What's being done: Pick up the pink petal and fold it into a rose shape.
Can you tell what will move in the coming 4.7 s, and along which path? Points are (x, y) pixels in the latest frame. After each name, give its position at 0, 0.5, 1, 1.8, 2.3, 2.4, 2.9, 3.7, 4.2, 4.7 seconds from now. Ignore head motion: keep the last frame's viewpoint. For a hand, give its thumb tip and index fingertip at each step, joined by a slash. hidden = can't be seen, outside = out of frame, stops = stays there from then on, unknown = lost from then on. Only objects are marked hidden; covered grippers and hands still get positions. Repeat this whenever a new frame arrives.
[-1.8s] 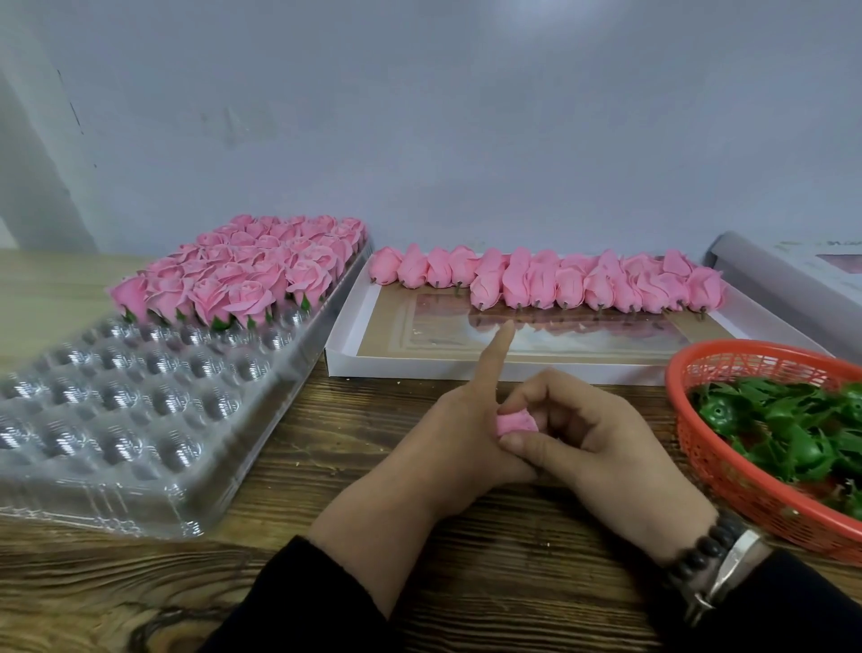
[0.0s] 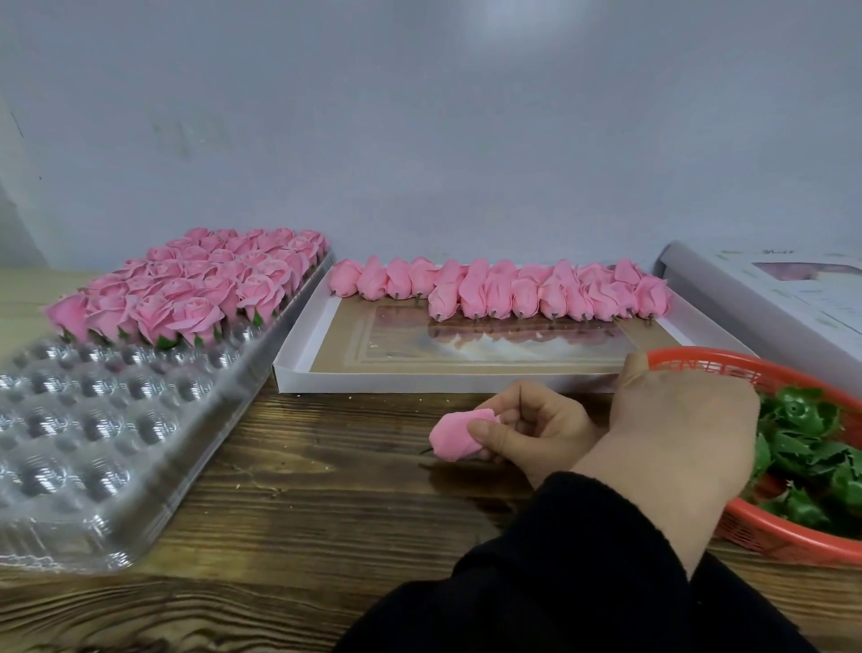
pink rose bud: (461, 434) (479, 420) (500, 405) (463, 416) (462, 418) (461, 419) (481, 407) (441, 445) (388, 411) (404, 407)
green plastic calyx: hidden (535, 360) (386, 409) (418, 415) (421, 423) (421, 425) (450, 410) (434, 423) (424, 432) (444, 435)
right hand: (464, 431)/(473, 417) (468, 431)/(478, 424) (505, 403)/(524, 403) (456, 426)/(467, 421) (456, 427)/(467, 427) (454, 429)/(460, 433) (477, 409)/(488, 396) (409, 447)/(406, 442) (396, 466)/(424, 423) (405, 458)/(417, 427)

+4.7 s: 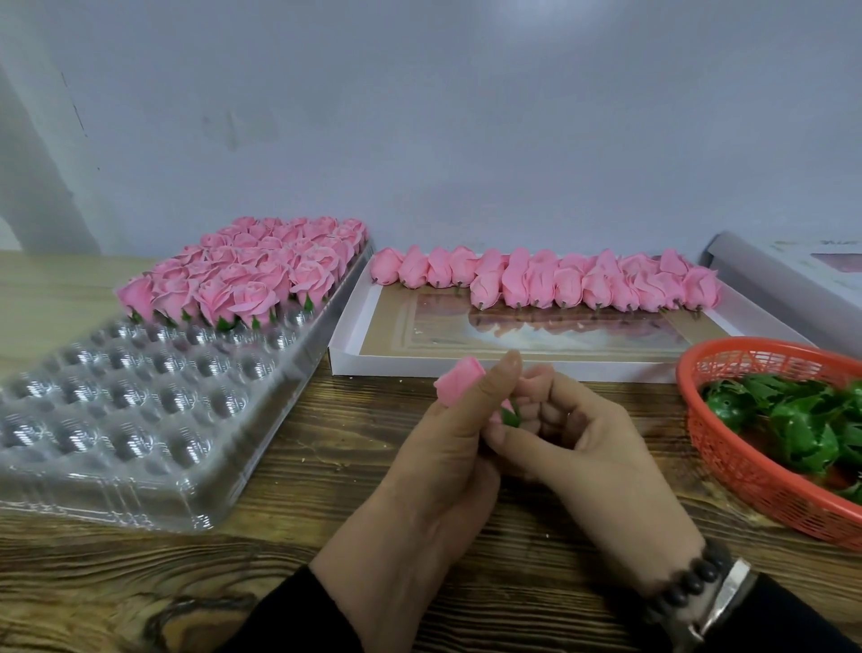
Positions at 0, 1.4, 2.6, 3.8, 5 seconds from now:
pink rose bud: (469, 388) (512, 422) (534, 430) (514, 411) (518, 420)
left hand: (521, 360)/(544, 379) (546, 444)/(531, 392) (568, 452)/(565, 456) (561, 419)/(564, 424) (577, 412)/(579, 436)
right hand: (473, 436)/(483, 407) (494, 433)/(498, 423) (564, 349)/(517, 348) (525, 377)/(489, 351) (528, 375)/(484, 341)

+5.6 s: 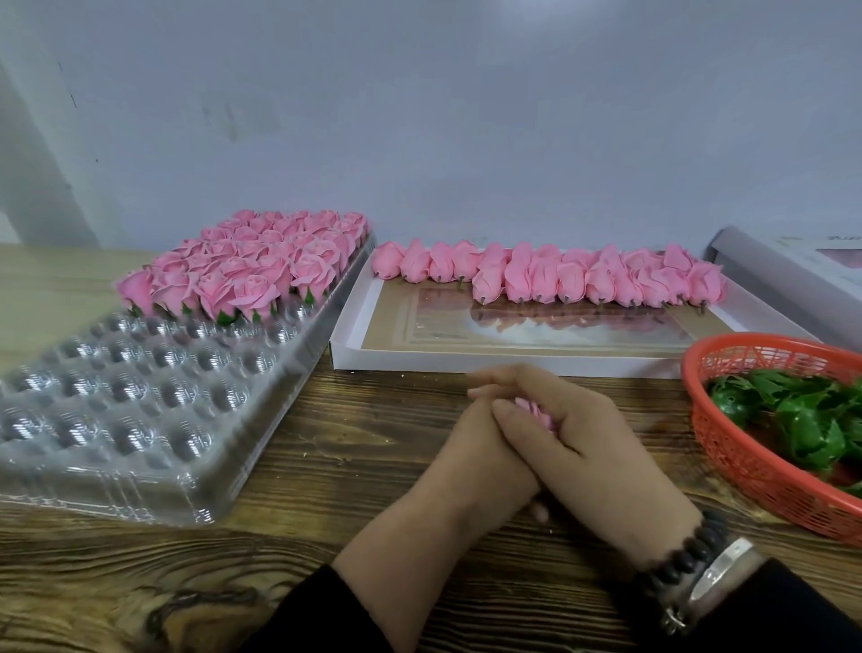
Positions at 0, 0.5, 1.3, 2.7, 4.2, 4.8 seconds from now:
pink rose bud: (533, 415) (520, 394) (521, 397) (557, 410) (540, 407) (531, 402)
left hand: (565, 416)/(580, 431) (541, 400)/(554, 423) (551, 416)/(548, 433) (546, 410)/(576, 414) (567, 416)/(579, 432) (557, 413)/(574, 414)
right hand: (486, 404)/(454, 382) (501, 404)/(488, 340) (489, 438)/(486, 342) (495, 379)/(475, 373) (480, 412)/(476, 348) (510, 382)/(469, 385)

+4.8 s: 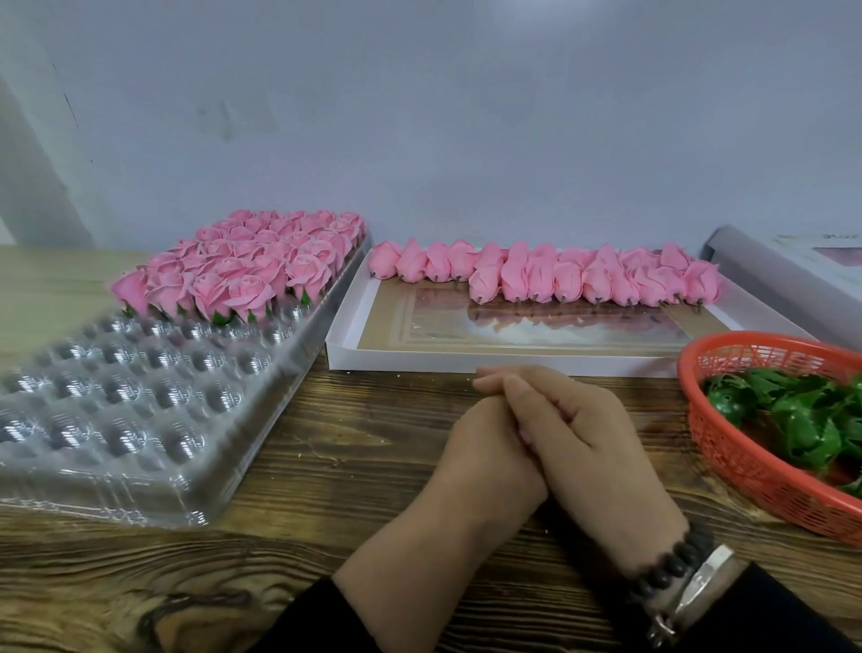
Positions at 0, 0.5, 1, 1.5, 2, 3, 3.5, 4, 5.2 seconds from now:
pink rose bud: (526, 401) (519, 397) (554, 408) (528, 401) (453, 372) (543, 403) (547, 418) (532, 420) (506, 421)
left hand: (553, 413)/(569, 414) (554, 419)/(560, 429) (570, 413)/(588, 419) (556, 431)/(569, 438) (539, 373)/(522, 367) (552, 410)/(568, 435) (559, 443)/(572, 451) (561, 421)/(563, 443) (525, 438)/(534, 417)
right hand: (505, 381)/(464, 385) (465, 419)/(479, 355) (510, 383)/(478, 383) (478, 399)/(468, 357) (473, 438)/(494, 439) (513, 388)/(489, 342) (509, 397)/(466, 379) (513, 396)/(467, 362) (495, 446)/(477, 420)

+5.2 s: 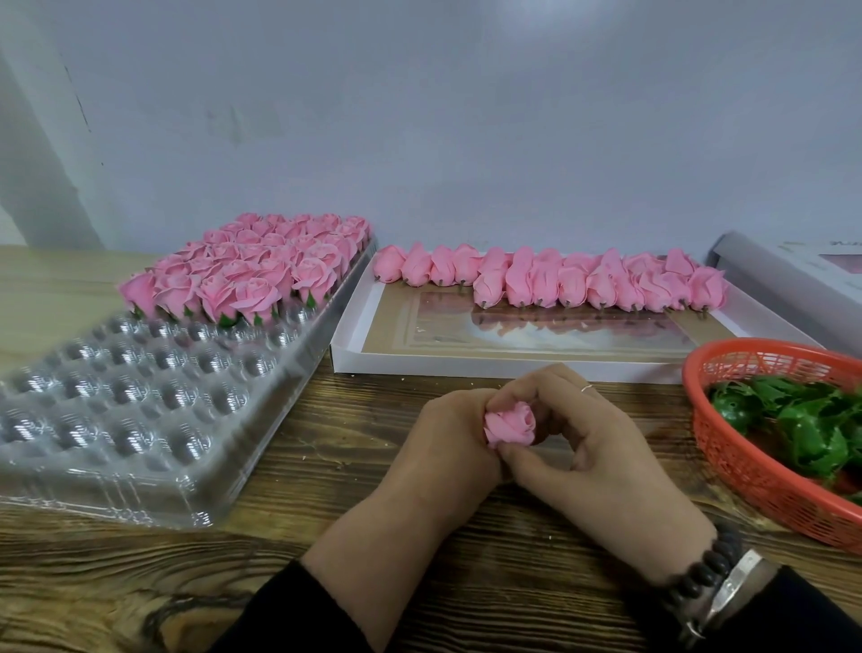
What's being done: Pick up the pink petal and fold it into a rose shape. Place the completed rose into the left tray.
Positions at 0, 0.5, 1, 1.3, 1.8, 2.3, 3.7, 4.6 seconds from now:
pink rose bud: (510, 425) (534, 408) (531, 402) (528, 408) (308, 247) (295, 280) (307, 295) (297, 299)
left hand: (529, 443)/(538, 422) (540, 426)/(532, 360) (539, 414)/(547, 368) (544, 416)/(548, 383) (330, 263)/(312, 224) (302, 294)/(296, 262) (306, 310)/(296, 286) (493, 262)/(465, 270)
right hand: (499, 451)/(481, 424) (511, 426)/(517, 399) (510, 413)/(526, 368) (565, 368)/(547, 352) (507, 410)/(506, 400) (502, 424)/(501, 413) (500, 425)/(500, 416) (494, 433)/(497, 408)

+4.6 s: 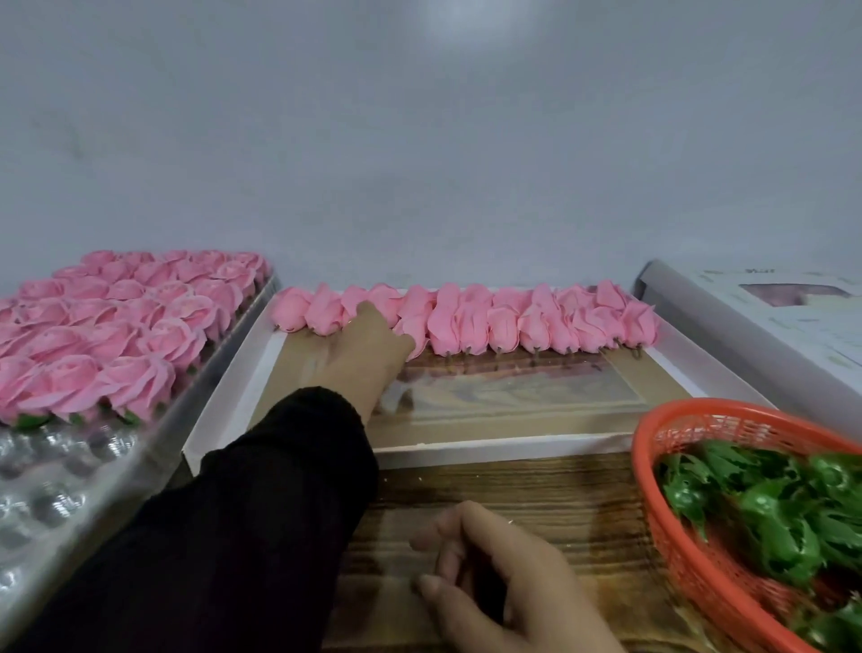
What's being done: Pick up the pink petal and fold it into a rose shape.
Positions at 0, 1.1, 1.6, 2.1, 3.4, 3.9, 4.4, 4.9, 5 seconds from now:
pink rose bud: (409, 337) (392, 505) (438, 536) (389, 630) (424, 593) (439, 614) (388, 545) (378, 573) (378, 567)
left hand: (411, 309)/(381, 317) (402, 482)/(385, 468) (465, 524)/(425, 469) (488, 564)/(507, 528) (481, 572)/(487, 572) (500, 604)/(500, 607) (503, 536)/(500, 517) (494, 522)/(495, 512) (471, 503)/(490, 488)
right hand: (406, 587)/(407, 550) (421, 561)/(403, 550) (424, 559)/(446, 550) outside/(377, 623) (397, 645)/(373, 558) (426, 588)/(411, 593) (475, 525)/(461, 485) (393, 597)/(407, 554) (392, 602)/(407, 551)

